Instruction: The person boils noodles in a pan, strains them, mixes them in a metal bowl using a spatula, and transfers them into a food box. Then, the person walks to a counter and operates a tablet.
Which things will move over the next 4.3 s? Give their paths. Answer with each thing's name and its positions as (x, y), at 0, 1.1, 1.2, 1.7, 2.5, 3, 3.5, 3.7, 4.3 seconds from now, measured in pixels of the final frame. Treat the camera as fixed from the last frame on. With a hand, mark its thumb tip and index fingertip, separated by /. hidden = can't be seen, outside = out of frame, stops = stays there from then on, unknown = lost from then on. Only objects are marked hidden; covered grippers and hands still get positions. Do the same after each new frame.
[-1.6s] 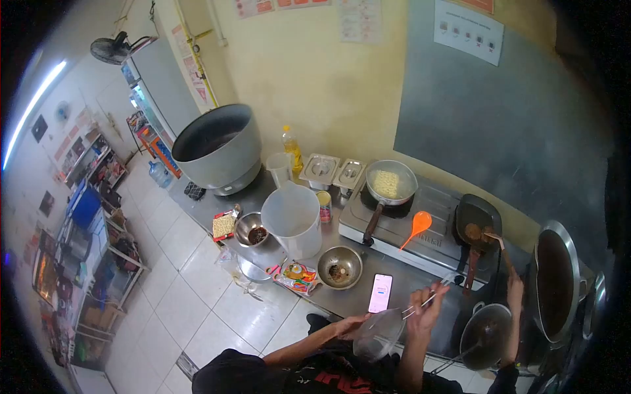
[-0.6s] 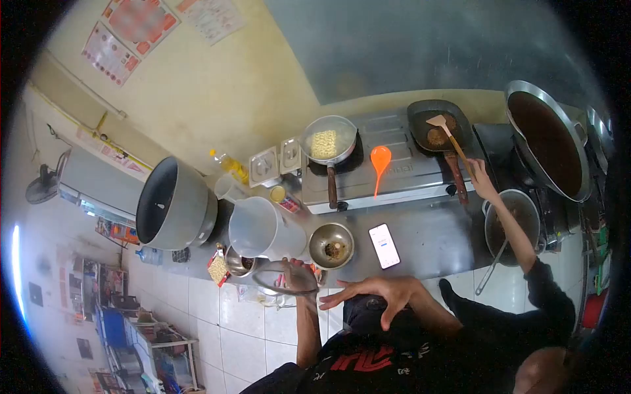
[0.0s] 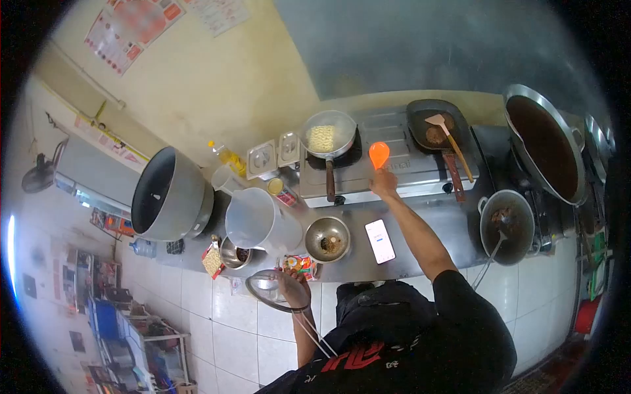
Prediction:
metal mesh strainer with wire handle: (278, 292) (264, 303) (261, 301) (269, 292) (278, 286) (312, 276) (331, 291) (346, 296) (304, 362)
orange plastic rice spoon: (380, 158) (328, 143) (328, 140) (324, 126) (333, 135) (360, 124) (390, 158) stops
left hand: (277, 273)/(279, 267) (259, 290)/(261, 284) (256, 287)/(259, 282) (261, 280)/(267, 273) (268, 281)/(272, 273) (295, 270)/(295, 267) (326, 281)/(323, 273) (344, 291)/(341, 282) (291, 359)/(285, 350)
right hand: (368, 177)/(378, 172) (339, 143)/(340, 135) (341, 140)/(343, 134) (337, 130)/(337, 124) (347, 138)/(345, 132) (371, 149)/(371, 144) (387, 190)/(390, 172) (391, 191)/(393, 175) (339, 363)/(344, 356)

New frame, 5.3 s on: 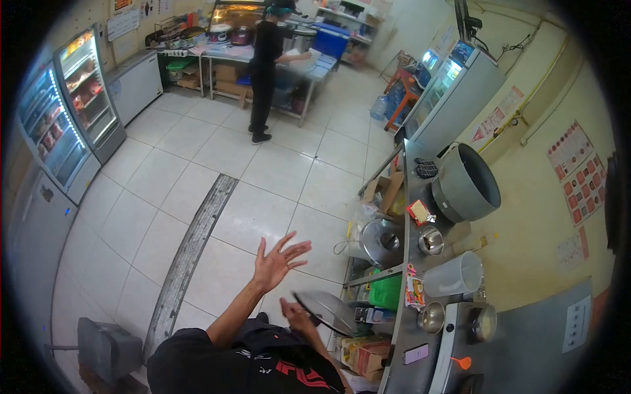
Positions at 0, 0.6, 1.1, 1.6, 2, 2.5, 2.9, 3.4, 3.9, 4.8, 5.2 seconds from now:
metal mesh strainer with wire handle: (325, 313) (422, 329) (415, 267) (343, 290) (428, 324) (438, 342) (417, 302) (401, 317) (395, 306) (368, 314) (376, 316)
left hand: (263, 238)/(296, 232) (274, 242)/(307, 240) (233, 248)/(258, 236) (324, 252)/(350, 254) (417, 284)/(430, 289) (441, 346)/(442, 342) (414, 306)/(411, 303) (398, 317)/(395, 316) (392, 307)/(389, 307) (363, 313)/(360, 314) (373, 315)/(369, 314)
right hand: (283, 303)/(286, 314) (354, 296)/(347, 304) (351, 286)/(345, 308) (322, 337)/(318, 352) (410, 338)/(393, 348) (409, 375)/(411, 372) outside outside outside outside outside

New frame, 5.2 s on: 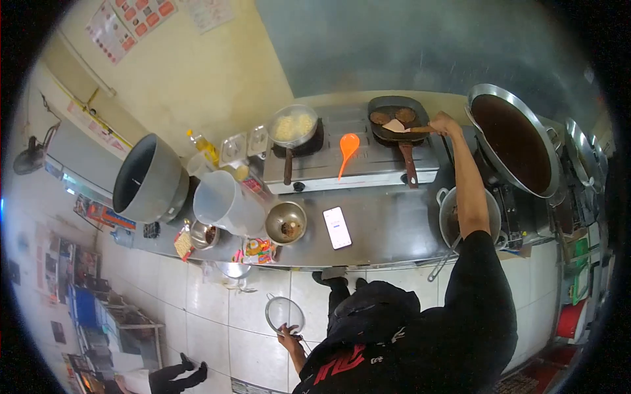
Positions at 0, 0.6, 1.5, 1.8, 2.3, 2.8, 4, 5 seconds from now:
metal mesh strainer with wire handle: (285, 316) (288, 309) (291, 310) (288, 305) (284, 318) (288, 313) (292, 325) (280, 264)
spatula with wooden handle: (414, 129) (416, 111) (414, 112) (438, 128) (414, 124) (430, 113) (397, 134) (387, 177)
left hand: (282, 325)/(285, 324) (286, 319)/(288, 317) (287, 320)/(289, 319) (284, 313)/(285, 313) (281, 328)/(283, 327) (283, 322)/(284, 321) (287, 337)/(289, 335) (278, 282)/(277, 279)
right hand: (433, 125)/(435, 131) (430, 123)/(432, 126) (428, 117)/(434, 119) (444, 126)/(456, 120) (425, 126)/(430, 132) (448, 124)/(451, 123) (418, 159)/(417, 146) (330, 291)/(326, 272)

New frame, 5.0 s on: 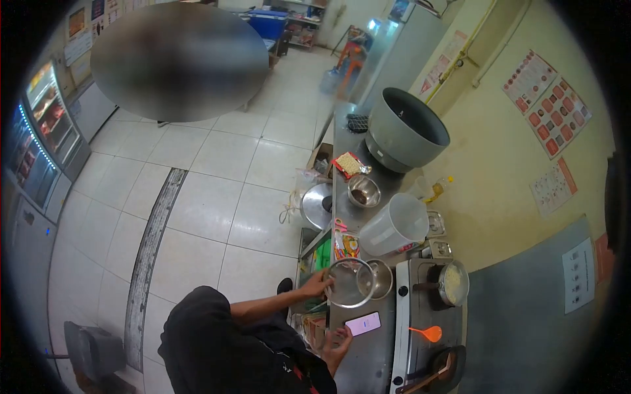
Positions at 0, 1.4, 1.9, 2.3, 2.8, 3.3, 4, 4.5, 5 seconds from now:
metal mesh strainer with wire handle: (350, 283) (247, 182) (150, 138) (160, 132) (167, 110) (189, 99) (198, 102) stops
left hand: (333, 280)/(333, 276) (253, 200)/(260, 207) (157, 143)/(156, 150) (161, 137)/(161, 140) (172, 110)/(172, 112) (190, 97)/(188, 98) (200, 99)/(197, 100) stops
right hand: (330, 333)/(346, 329) (242, 224)/(243, 232) (257, 238)/(257, 246) (235, 170)/(240, 174) (214, 89)/(216, 91) (202, 52)/(203, 50) stops

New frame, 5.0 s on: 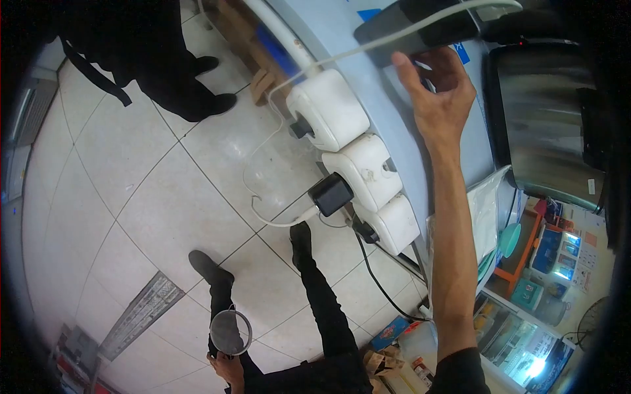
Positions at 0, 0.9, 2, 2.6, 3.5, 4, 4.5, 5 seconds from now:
dark gray power bank: (416, 30) (458, 132) (461, 132) (460, 131) stops
right hand: (394, 63)/(417, 48) (434, 151)/(455, 138) (430, 153)/(456, 142) (433, 153)/(466, 136) (293, 229)/(284, 226) (301, 220)/(286, 218) (484, 216)/(491, 201) (527, 148)/(524, 138)

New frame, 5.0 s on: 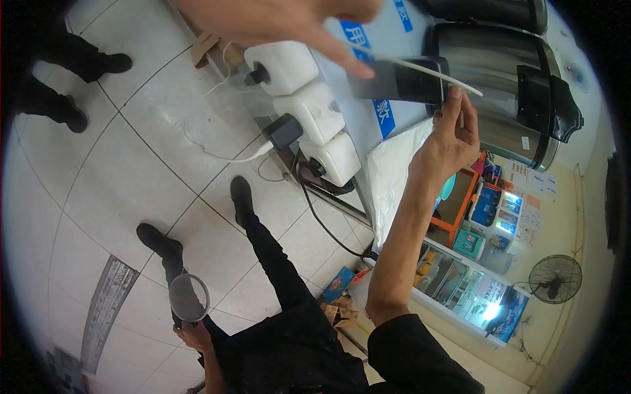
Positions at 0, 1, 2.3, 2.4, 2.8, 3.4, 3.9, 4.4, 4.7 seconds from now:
metal mesh strainer with wire handle: (188, 297) (188, 298) (107, 343) (107, 343) (163, 347) (250, 386) outside outside outside
left hand: (197, 320)/(190, 322) (196, 319)/(188, 323) (125, 359)/(130, 361) (124, 360)/(130, 363) (162, 364)/(149, 359) (233, 393)/(228, 388) outside outside outside
right hand: (454, 95)/(453, 89) (457, 94)/(456, 89) outside outside outside outside outside outside outside

